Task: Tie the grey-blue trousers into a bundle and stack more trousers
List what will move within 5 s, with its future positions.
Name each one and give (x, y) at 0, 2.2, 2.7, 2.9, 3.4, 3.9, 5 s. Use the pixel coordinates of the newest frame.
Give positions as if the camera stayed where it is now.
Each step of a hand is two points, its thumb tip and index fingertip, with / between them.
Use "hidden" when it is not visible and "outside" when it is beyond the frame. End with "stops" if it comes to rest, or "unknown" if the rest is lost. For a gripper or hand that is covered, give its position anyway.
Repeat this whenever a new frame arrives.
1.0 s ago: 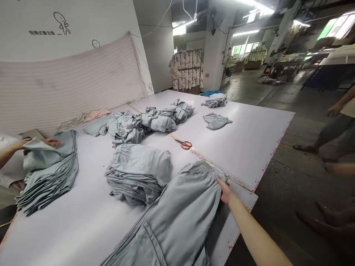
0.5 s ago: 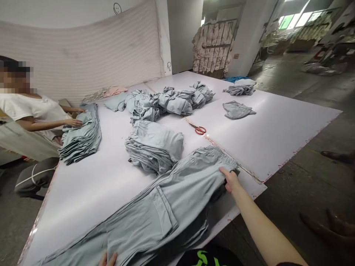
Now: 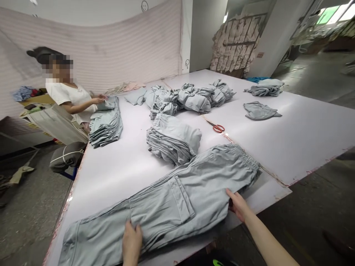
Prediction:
grey-blue cargo trousers: (166, 207) (217, 154) stops
grey-blue cargo trousers: (176, 132) (176, 132) (179, 124) (177, 123) (178, 126) (175, 126) (170, 176)
left hand: (143, 218)/(137, 215) (163, 156)/(160, 154) (167, 131)/(165, 131) (170, 129)/(170, 129) (171, 125)/(170, 127) (165, 124)/(165, 124) unknown
right hand: (222, 189)/(225, 192) (167, 137)/(167, 132) (174, 125)/(171, 128) (164, 127)/(161, 127) (181, 121)/(178, 123) (181, 115)/(181, 117) (250, 147)/(245, 144)

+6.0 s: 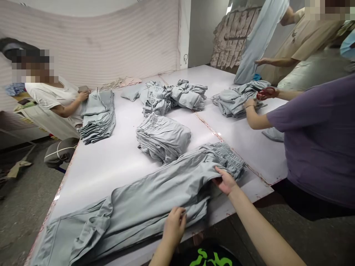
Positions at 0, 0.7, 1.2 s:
grey-blue cargo trousers: (153, 203) (163, 197) (165, 190)
left hand: (183, 215)/(186, 214) (182, 209)/(188, 212) (195, 221)/(196, 225)
right hand: (214, 167)/(214, 166) (220, 149)/(219, 148) (226, 163)/(228, 160)

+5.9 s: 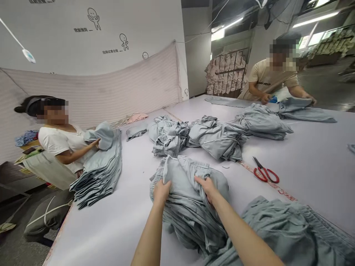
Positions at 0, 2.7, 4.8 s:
grey-blue cargo trousers: (187, 185) outside (278, 244)
left hand: (170, 181)/(168, 181) outside outside
right hand: (197, 175)/(196, 173) outside (168, 218)/(166, 200)

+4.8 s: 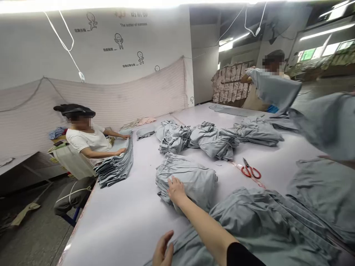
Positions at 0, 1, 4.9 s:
grey-blue cargo trousers: (190, 177) (187, 178) outside
left hand: (174, 237)/(174, 230) (173, 175)/(167, 177) outside

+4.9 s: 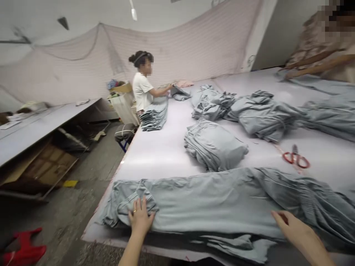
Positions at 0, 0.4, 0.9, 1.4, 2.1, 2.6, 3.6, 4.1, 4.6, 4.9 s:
grey-blue cargo trousers: (222, 203) (206, 201) (208, 206) (200, 205) (190, 206) (184, 202) (197, 204) (189, 193) (204, 193) (210, 190)
left hand: (149, 212)/(144, 200) (123, 194)/(126, 190) (122, 194)/(124, 191) (105, 194)/(107, 197) (121, 218)/(123, 209) (130, 202)/(131, 196) (92, 221)/(93, 221) unknown
right hand: (267, 209)/(269, 210) (216, 205)/(216, 196) (174, 246)/(166, 222) (170, 242)/(164, 219) (145, 191)/(147, 188) (135, 187)/(137, 188) (105, 218)/(104, 208) (240, 213)/(234, 209) (246, 234)/(250, 240) (248, 237)/(249, 242)

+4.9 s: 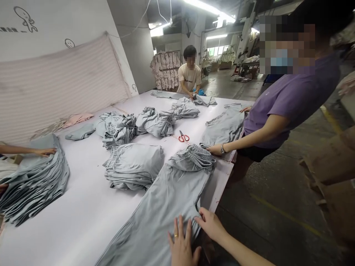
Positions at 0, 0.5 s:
grey-blue cargo trousers: (161, 211) (171, 195)
left hand: (195, 249)/(189, 221) (188, 204)/(189, 203)
right hand: (198, 218)/(200, 221) (194, 161)/(194, 157)

